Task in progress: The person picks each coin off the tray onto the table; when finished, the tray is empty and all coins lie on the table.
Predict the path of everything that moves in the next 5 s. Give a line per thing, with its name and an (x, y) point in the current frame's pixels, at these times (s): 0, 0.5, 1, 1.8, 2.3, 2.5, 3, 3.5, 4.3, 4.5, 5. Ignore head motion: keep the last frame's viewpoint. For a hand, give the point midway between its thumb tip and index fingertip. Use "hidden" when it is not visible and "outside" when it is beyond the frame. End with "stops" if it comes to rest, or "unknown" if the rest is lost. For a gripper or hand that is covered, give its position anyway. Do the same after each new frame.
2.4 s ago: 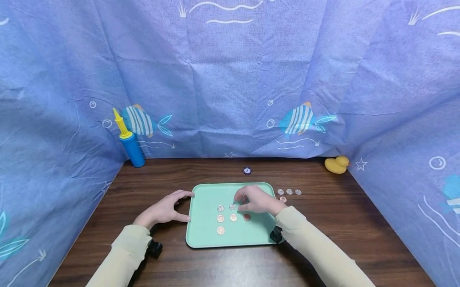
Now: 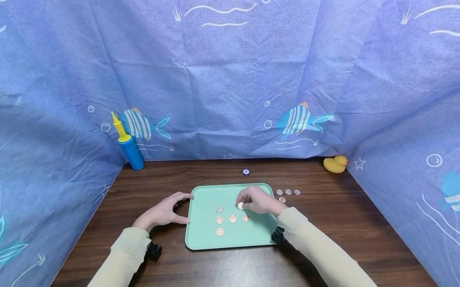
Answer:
silver coin: (241, 206) (250, 202) (265, 198) (286, 199) (293, 202) (294, 202) (294, 202) (293, 201) stops
right hand: (240, 208) (250, 204) (265, 200) (287, 200) (293, 203) (294, 204) (295, 204) (293, 203) stops

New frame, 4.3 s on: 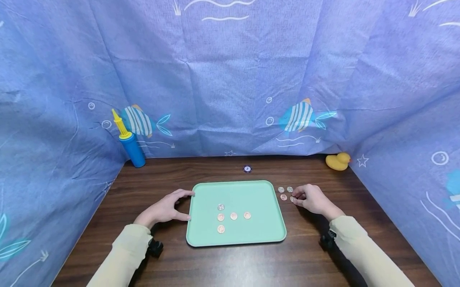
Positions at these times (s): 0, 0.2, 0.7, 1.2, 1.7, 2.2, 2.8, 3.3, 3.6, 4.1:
right hand: (294, 201) (294, 200) (293, 199) (292, 197) (275, 191) (242, 200) (218, 210) stops

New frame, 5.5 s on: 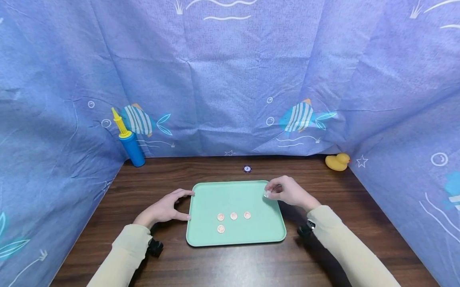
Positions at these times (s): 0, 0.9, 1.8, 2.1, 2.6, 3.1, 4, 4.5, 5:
silver coin: (267, 194) (299, 198) stops
right hand: (267, 196) (300, 201) (303, 202) (302, 201) (302, 199) (302, 199) (278, 194) (251, 212) (244, 217)

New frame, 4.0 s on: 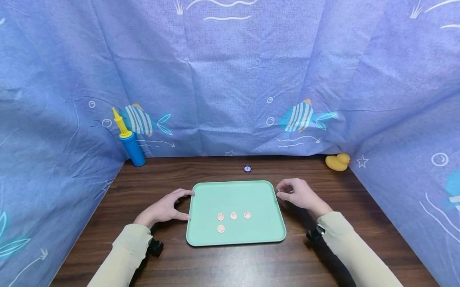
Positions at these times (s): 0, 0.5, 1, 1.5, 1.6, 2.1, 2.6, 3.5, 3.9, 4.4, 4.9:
copper coin: (247, 214) (247, 214) (247, 214) (247, 214) (247, 215) (247, 214) (249, 213) (262, 205) (275, 199) (290, 202) (289, 208)
right hand: (278, 194) (251, 212) (244, 217) (244, 216) (245, 216) (246, 217) (250, 217) (260, 207) (274, 201) (290, 205) (289, 212)

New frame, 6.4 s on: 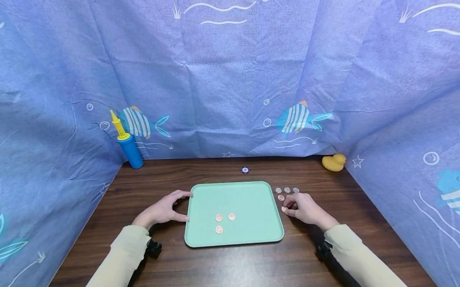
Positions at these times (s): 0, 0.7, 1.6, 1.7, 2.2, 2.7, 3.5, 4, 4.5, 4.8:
right hand: (285, 211) (283, 208) (276, 200) (271, 201) (242, 212) (231, 216) (227, 218) (228, 218) stops

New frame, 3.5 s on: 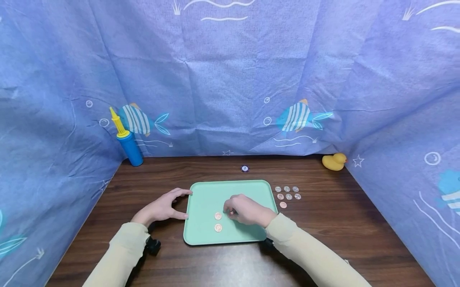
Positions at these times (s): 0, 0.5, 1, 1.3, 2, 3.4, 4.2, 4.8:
copper coin: (231, 214) (231, 214) (231, 214) (232, 215) (246, 211) (290, 206) stops
right hand: (226, 216) (228, 216) (229, 216) (230, 217) (245, 214) (290, 208) stops

